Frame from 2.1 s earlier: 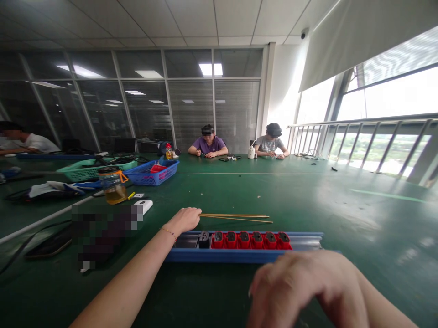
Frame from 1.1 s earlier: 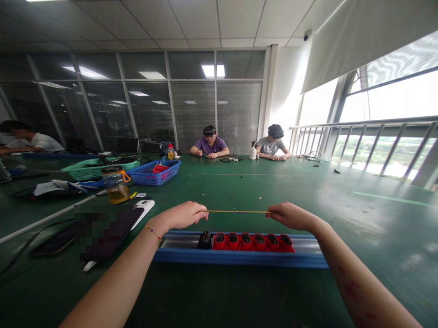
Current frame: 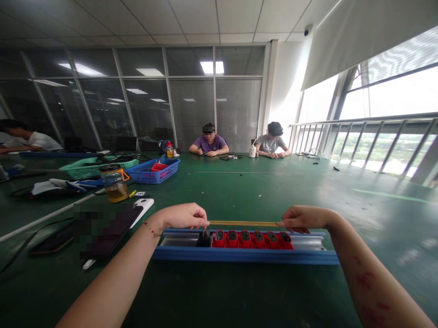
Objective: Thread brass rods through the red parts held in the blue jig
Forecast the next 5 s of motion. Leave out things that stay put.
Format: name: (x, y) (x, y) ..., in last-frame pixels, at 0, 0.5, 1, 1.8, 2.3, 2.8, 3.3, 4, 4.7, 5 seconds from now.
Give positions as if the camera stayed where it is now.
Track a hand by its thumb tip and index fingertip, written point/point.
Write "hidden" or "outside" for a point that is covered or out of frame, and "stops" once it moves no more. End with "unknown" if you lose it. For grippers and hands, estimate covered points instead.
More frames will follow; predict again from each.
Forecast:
thin brass rod: (244, 222) (239, 231) (239, 230) (233, 205) (237, 219) stops
thin brass rod: (244, 223) (240, 233) (239, 232) (238, 233) (238, 232) (236, 233) (238, 219) (237, 220) (238, 220) (240, 222)
thin brass rod: (244, 225) (240, 233) stops
left hand: (210, 224)/(204, 230) (200, 234)/(194, 238) (201, 233)/(197, 237) (195, 200)/(192, 201) (200, 220)/(202, 222) (200, 219)/(202, 221) (199, 220)/(202, 221) (206, 222)/(203, 222) (203, 220)/(202, 221) (202, 219)/(202, 221)
right hand: (281, 225)/(293, 234) (279, 238)/(283, 233) (279, 239)/(282, 235) (292, 240)/(294, 236) (297, 241)/(294, 240) (293, 227)/(290, 229) (292, 210)/(286, 216) (275, 223)/(270, 221) (275, 223)/(273, 223) (287, 241)/(286, 232)

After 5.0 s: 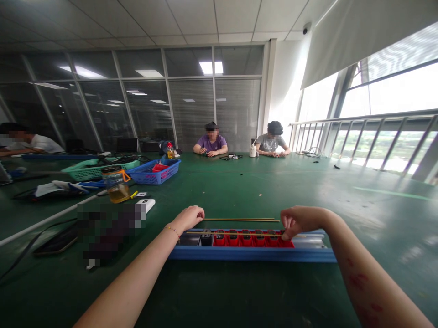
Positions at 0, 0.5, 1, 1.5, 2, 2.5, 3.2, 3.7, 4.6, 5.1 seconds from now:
thin brass rod: (237, 219) (237, 219) (237, 219) (237, 219) (239, 219) (237, 220) (238, 206) (242, 198) (245, 201) (244, 205)
thin brass rod: (241, 220) (241, 220) (241, 220) (241, 220) (240, 221) (237, 220) (238, 211) (242, 202) (245, 202) (244, 206)
thin brass rod: (238, 234) (238, 233) (250, 210) (241, 218) (239, 218) (237, 219) (238, 204) (242, 196) (245, 200) (244, 207)
left hand: (203, 218)/(203, 220) (202, 218)/(204, 219) (201, 218)/(202, 217) (207, 219)/(201, 219) (202, 219)/(202, 220) (200, 219)/(206, 220) (205, 208)/(204, 215) (206, 208)/(207, 216) (208, 206)/(209, 213) (212, 205)/(212, 209)
right hand: (287, 239)/(287, 230) (297, 245)/(289, 233) (306, 207)/(295, 208) (277, 219)/(278, 222) (277, 223)/(271, 218) (269, 226)/(264, 219) (271, 198)/(267, 203) (291, 178)/(276, 183) (281, 181)/(273, 186) (276, 205)/(282, 214)

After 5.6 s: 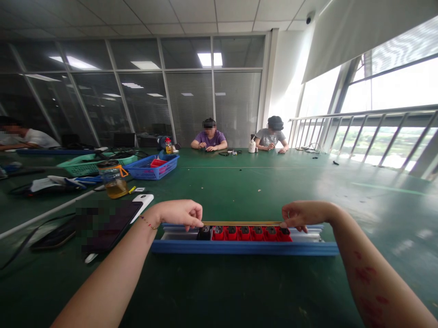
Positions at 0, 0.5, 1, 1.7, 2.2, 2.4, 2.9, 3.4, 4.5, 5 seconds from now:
thin brass rod: (242, 222) (241, 225) (239, 224) (230, 202) (235, 213) stops
thin brass rod: (242, 223) (241, 226) (239, 226) (236, 227) (236, 227) (235, 227) (243, 204) (238, 211) stops
thin brass rod: (242, 224) (241, 227) (239, 228) (236, 229) (236, 229) (236, 229) (236, 229) (236, 229) (237, 228) (231, 223)
left hand: (203, 226)/(200, 225) (201, 229)/(199, 225) (200, 224)/(196, 227) (188, 193)/(188, 193) (198, 214)/(201, 215) (198, 214)/(202, 215) (199, 213)/(203, 215) (207, 214)/(202, 216) (202, 214)/(203, 215) (203, 214)/(203, 215)
right hand: (284, 226)/(289, 226) (282, 234)/(285, 227) (282, 233)/(284, 227) (286, 231)/(289, 228) (287, 231)/(289, 230) (287, 228)/(288, 228) (291, 199)/(289, 208) (272, 212)/(271, 213) (283, 223)/(290, 227) (279, 221)/(281, 227)

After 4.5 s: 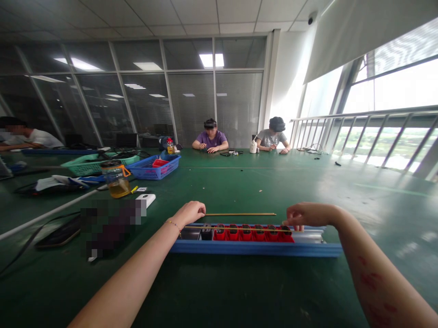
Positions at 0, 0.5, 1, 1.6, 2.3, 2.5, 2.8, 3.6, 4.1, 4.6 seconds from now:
thin brass rod: (238, 213) (238, 213) (238, 213) (238, 213) (236, 216) (236, 217) (237, 211) (245, 209) (243, 225) (242, 225)
thin brass rod: (240, 215) (240, 215) (240, 215) (240, 215) (236, 217) (236, 218) (237, 212) (245, 211) (243, 226) (242, 227)
thin brass rod: (238, 229) (233, 224) (243, 213) (238, 215) (237, 217) (236, 218) (237, 212) (244, 213) (243, 227) (241, 228)
left hand: (204, 215)/(204, 216) (204, 215)/(205, 216) (204, 214)/(204, 216) (206, 216)/(204, 216) (199, 216)/(205, 217) (198, 218)/(203, 218) (207, 207)/(205, 213) (210, 211)/(212, 206) (205, 227)/(204, 223) (202, 230)/(201, 227)
right hand: (285, 224)/(291, 228) (281, 222)/(282, 228) (286, 206)/(286, 211) (274, 215)/(262, 211) (273, 219)/(266, 218) (274, 218)/(268, 220) (273, 220)/(267, 219) (290, 216)/(296, 221) (284, 231)/(276, 223) (283, 235)/(277, 228)

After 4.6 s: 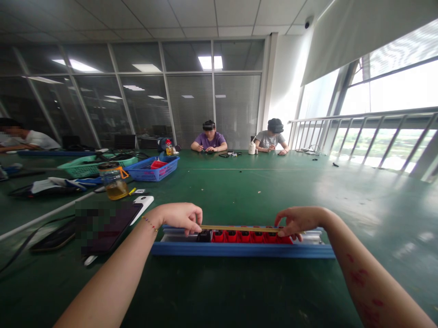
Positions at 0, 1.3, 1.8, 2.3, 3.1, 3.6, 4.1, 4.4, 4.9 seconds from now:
thin brass rod: (240, 226) (239, 220) (232, 212) (236, 218) stops
thin brass rod: (240, 228) (236, 229) (236, 229) (237, 228) (244, 207) (238, 218) stops
left hand: (201, 231)/(200, 228) (202, 213)/(198, 216) (199, 211)/(197, 213) (203, 217)/(202, 218) (200, 217)/(202, 218) (207, 217)/(202, 219) (204, 219)/(202, 219) (204, 218)/(202, 219) (205, 213)/(203, 215)
right hand: (282, 236)/(276, 229) (284, 236)/(278, 228) (288, 227)/(285, 223) (288, 230)/(290, 230) (291, 200)/(289, 206) (273, 220)/(273, 220) (271, 220)/(267, 218) stops

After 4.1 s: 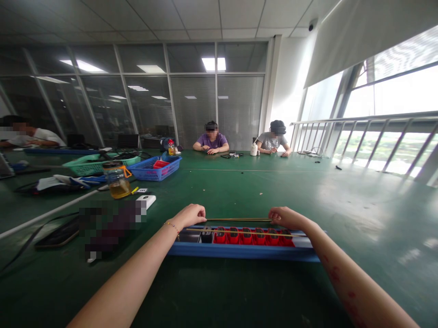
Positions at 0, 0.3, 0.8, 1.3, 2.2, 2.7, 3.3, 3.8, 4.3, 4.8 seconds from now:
thin brass rod: (238, 232) (238, 232) (238, 232) (239, 232) (237, 218) (238, 219) (234, 219) (236, 219) (236, 220) (239, 214)
left hand: (207, 220)/(204, 220) (206, 219)/(205, 219) (208, 213)/(206, 215) (201, 232)/(200, 232) (203, 219)/(202, 219) (202, 220)/(202, 219) (189, 220)/(194, 220) (193, 222)/(198, 220) (193, 220)/(199, 222) (203, 213)/(202, 218)

